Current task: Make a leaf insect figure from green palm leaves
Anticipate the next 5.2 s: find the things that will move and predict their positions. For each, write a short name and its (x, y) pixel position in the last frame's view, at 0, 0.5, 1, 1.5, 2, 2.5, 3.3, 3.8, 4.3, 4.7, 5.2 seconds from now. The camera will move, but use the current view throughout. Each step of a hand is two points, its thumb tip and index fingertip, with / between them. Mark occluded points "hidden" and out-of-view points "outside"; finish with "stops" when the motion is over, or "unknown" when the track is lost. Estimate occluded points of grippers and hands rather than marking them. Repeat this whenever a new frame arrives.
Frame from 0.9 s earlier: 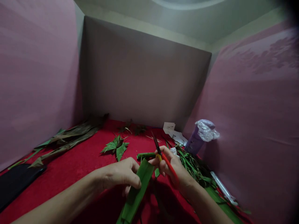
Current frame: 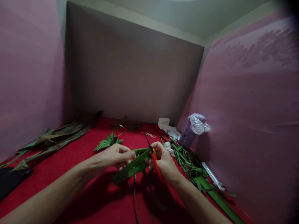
cut green palm leaf strip: (133, 168) (144, 145) (138, 152) (137, 151) (137, 152) (137, 152) (137, 152) (137, 151) (123, 139) (111, 129) (121, 137)
red-handled scissors: (154, 156) (167, 150) (161, 157) (160, 157) (157, 159) (158, 159) (158, 159) (157, 159) (153, 160) (144, 171) (146, 171)
left hand: (135, 154)/(136, 161) (140, 154)/(139, 149) (141, 153)/(139, 153) (140, 153)/(138, 153) (138, 153)/(135, 156) (137, 151)/(133, 154) (137, 150)/(133, 156) (138, 150)/(136, 153) (124, 137)/(120, 140) (112, 129)/(108, 130) (122, 135)/(120, 137)
right hand: (146, 161)/(152, 150) (157, 147)/(165, 144) (150, 154)/(160, 150) (151, 155)/(159, 150) (149, 155)/(156, 151) (149, 155)/(156, 151) (148, 156)/(156, 150) (148, 155)/(156, 152) (144, 155)/(147, 154) (135, 178)/(138, 174) (136, 177)/(139, 178)

